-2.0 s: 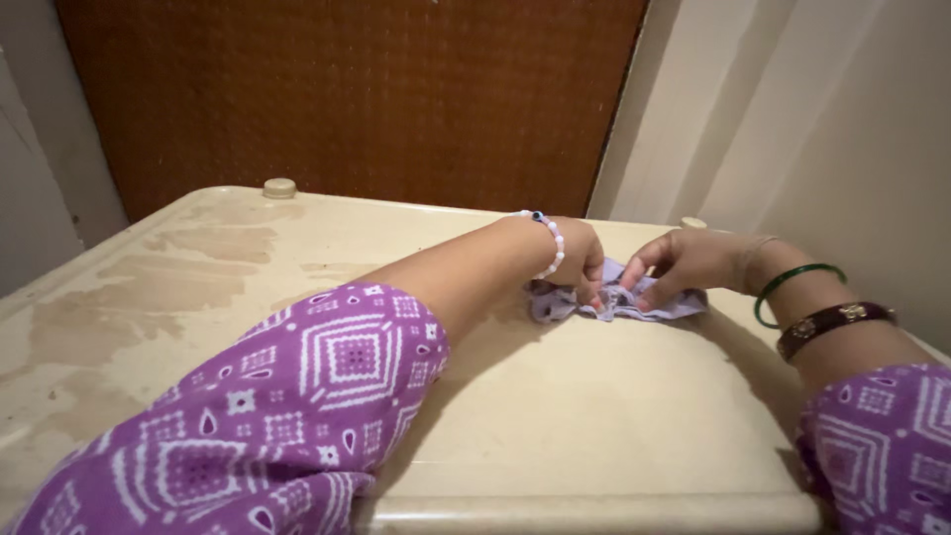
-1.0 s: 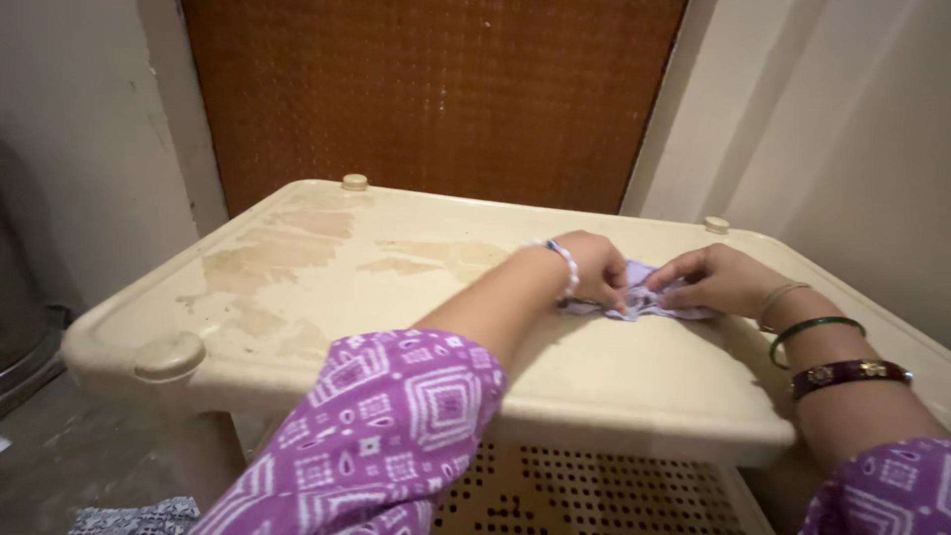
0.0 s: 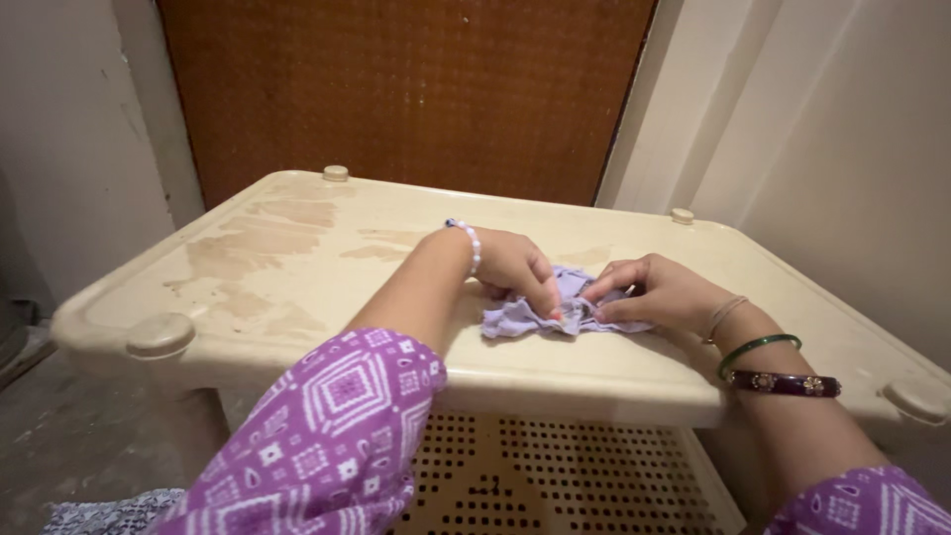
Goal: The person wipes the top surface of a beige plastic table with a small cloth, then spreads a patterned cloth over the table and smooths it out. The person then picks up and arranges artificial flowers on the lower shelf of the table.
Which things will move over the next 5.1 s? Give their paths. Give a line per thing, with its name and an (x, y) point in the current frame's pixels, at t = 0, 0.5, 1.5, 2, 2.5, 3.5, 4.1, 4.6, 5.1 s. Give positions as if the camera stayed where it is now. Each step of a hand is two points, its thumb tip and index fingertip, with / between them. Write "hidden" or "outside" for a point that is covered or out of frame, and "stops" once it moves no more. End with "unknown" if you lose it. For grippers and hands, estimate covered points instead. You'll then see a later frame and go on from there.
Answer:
small lavender cloth: (569, 308) (624, 316) (670, 351) (736, 351) (711, 328) (703, 298) (654, 273) (631, 261) (649, 248)
left hand: (549, 319)/(548, 316) (605, 336)/(604, 329) (634, 372)/(631, 361) (704, 370)/(700, 359) (682, 342)/(686, 335) (676, 306)/(675, 292) (635, 273)/(633, 269) (610, 256)/(609, 247) (625, 253)/(627, 245)
right hand: (602, 319)/(583, 308) (654, 330)/(638, 320) (717, 374)/(685, 360) (769, 371)/(756, 356) (735, 349)/(721, 332) (712, 309)/(698, 293) (668, 276)/(657, 273) (662, 275)/(643, 262) (670, 253)/(654, 255)

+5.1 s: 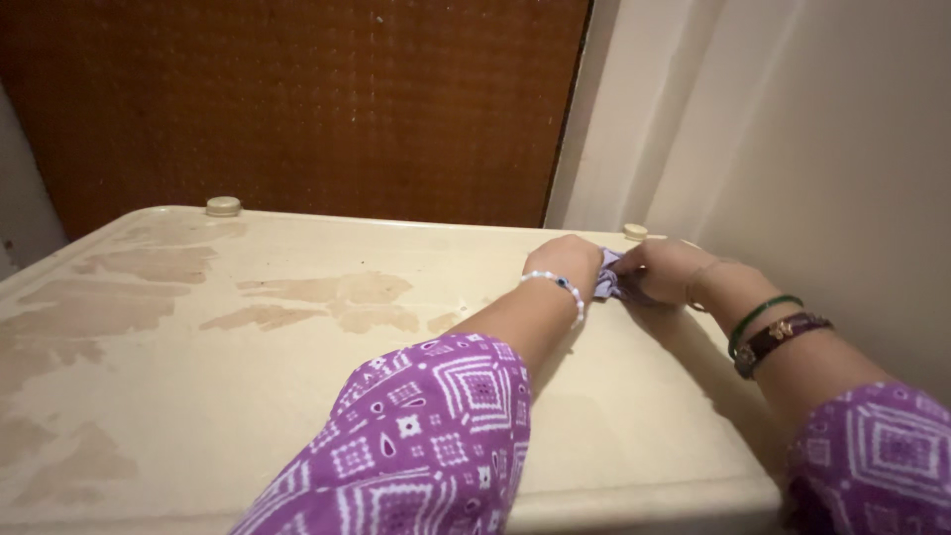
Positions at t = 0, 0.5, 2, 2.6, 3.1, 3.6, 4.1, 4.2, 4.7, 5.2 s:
small lavender cloth: (608, 276) (576, 262) (566, 255) (661, 253) (622, 235) (714, 264) (693, 250) (693, 250) (722, 274) (775, 329)
left hand: (583, 285)/(584, 273) (549, 286)/(552, 269) (562, 256)/(538, 243) (636, 297)/(632, 279) (637, 300)/(633, 289) (700, 292)/(686, 288) (724, 279)/(701, 277) (717, 283)/(694, 282) (723, 288)/(706, 283) (731, 314)/(722, 304)
right hand: (631, 281)/(613, 282) (599, 263)/(567, 258) (578, 276)/(562, 265) (704, 274)/(660, 263) (665, 275)/(637, 266) (726, 262)/(744, 275) (711, 276)/(712, 271) (714, 261)/(723, 264) (731, 282)/(736, 271) (801, 317)/(777, 315)

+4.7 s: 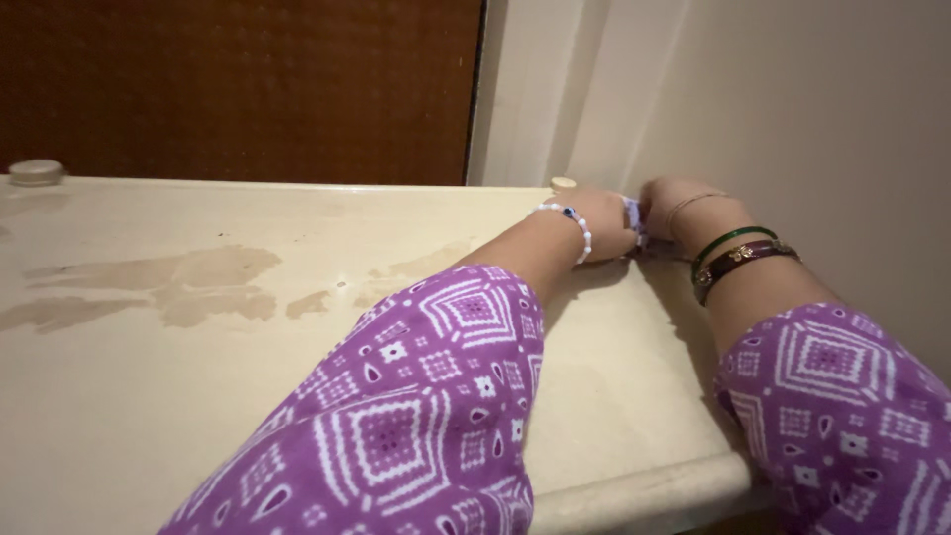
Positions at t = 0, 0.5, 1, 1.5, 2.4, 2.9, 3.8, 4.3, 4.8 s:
small lavender cloth: (635, 223) (682, 272) (635, 227) (666, 263) (689, 274) (704, 285) (757, 314) (700, 326) (747, 331)
left hand: (635, 236)/(620, 233) (643, 261)/(637, 252) (657, 252)/(633, 259) (677, 266)/(658, 274) (685, 267)/(650, 273) (702, 278)/(675, 294) (739, 333)/(718, 323) (697, 354)/(684, 339) (741, 366)/(745, 325)
right hand: (643, 230)/(648, 219) (704, 259)/(685, 259) (679, 235)/(647, 234) (689, 254)/(680, 255) (703, 262)/(692, 265) (729, 287)/(711, 285) (765, 300)/(752, 310) (742, 333)/(722, 330) (792, 330)/(768, 329)

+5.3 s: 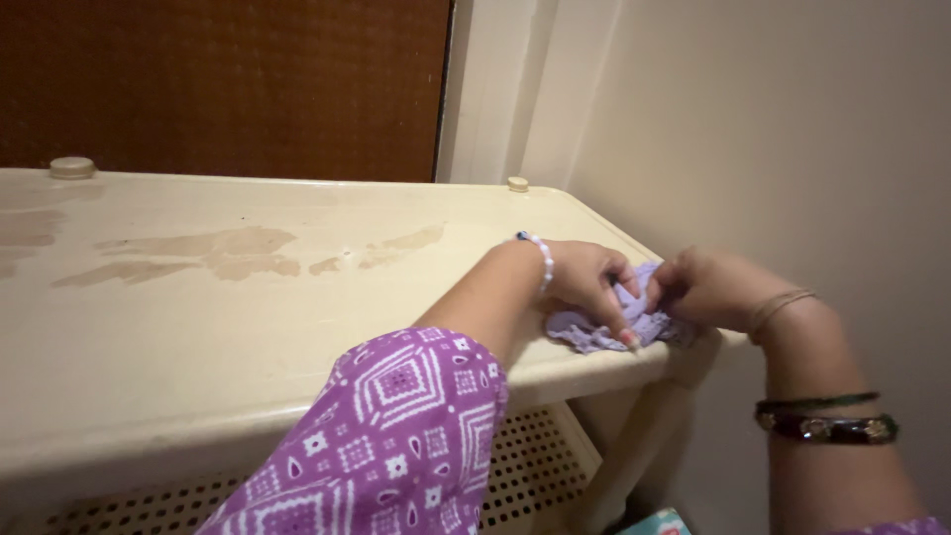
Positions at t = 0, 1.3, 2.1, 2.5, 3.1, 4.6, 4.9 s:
small lavender cloth: (627, 315) (597, 302) (634, 311) (628, 309) (557, 350) outside outside
left hand: (623, 344)/(629, 300) (561, 327)/(581, 288) (601, 373)/(629, 311) (587, 396)/(607, 312) (531, 420)/(513, 354) outside outside
right hand: (666, 315)/(651, 317) (602, 330)/(599, 295) (611, 367)/(622, 323) (619, 374)/(610, 337) (536, 405)/(530, 370) outside/(425, 533) outside

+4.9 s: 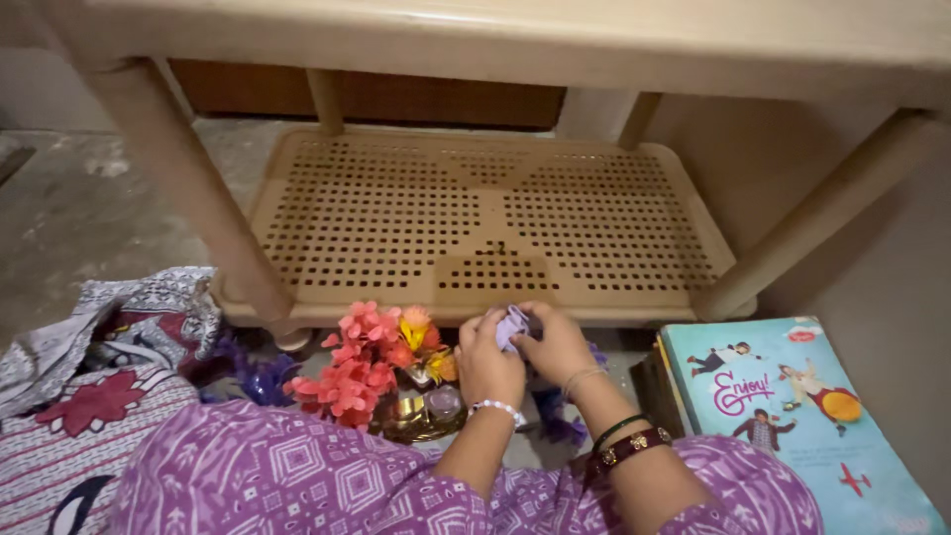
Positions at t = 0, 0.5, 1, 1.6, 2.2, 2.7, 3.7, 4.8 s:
small lavender cloth: (514, 327) (495, 338) (491, 377) stops
floral patterned cloth: (92, 394) (92, 394) (92, 394) (92, 394) (92, 394) outside hidden outside
left hand: (507, 346)/(503, 311) (503, 363)/(493, 330) (502, 331)/(499, 307) (353, 303)/(347, 280) (229, 360)/(212, 331) (147, 411)/(46, 386) outside outside
right hand: (514, 339)/(522, 309) (509, 359)/(510, 329) (504, 326)/(506, 312) (367, 298)/(365, 285) (227, 357)/(226, 341) (174, 401)/(180, 349) outside outside

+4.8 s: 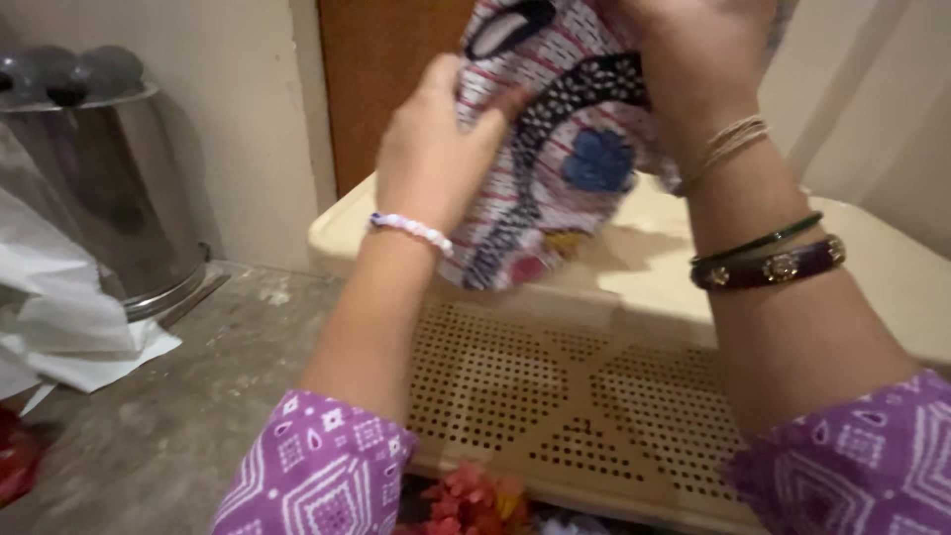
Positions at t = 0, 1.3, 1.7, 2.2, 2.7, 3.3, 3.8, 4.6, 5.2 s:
floral patterned cloth: (557, 134) (646, 192) (647, 197) (695, 218) (692, 221) (659, 235) (622, 239) (694, 246) (684, 290)
left hand: (521, 92)/(463, 76) (582, 148)/(581, 168) (620, 176)/(613, 191) (600, 233)/(596, 222) (586, 191)/(580, 173) (636, 223)/(649, 167) (566, 201)/(527, 200) (601, 136)/(590, 169) (647, 191)/(641, 207)
right hand: outside (695, 186)/(706, 173) (686, 171)/(649, 188) (776, 141)/(767, 126) (723, 183)/(705, 195) (695, 170)/(699, 145) (684, 203)/(700, 234) (861, 226)/(870, 201) (744, 232)/(722, 203)

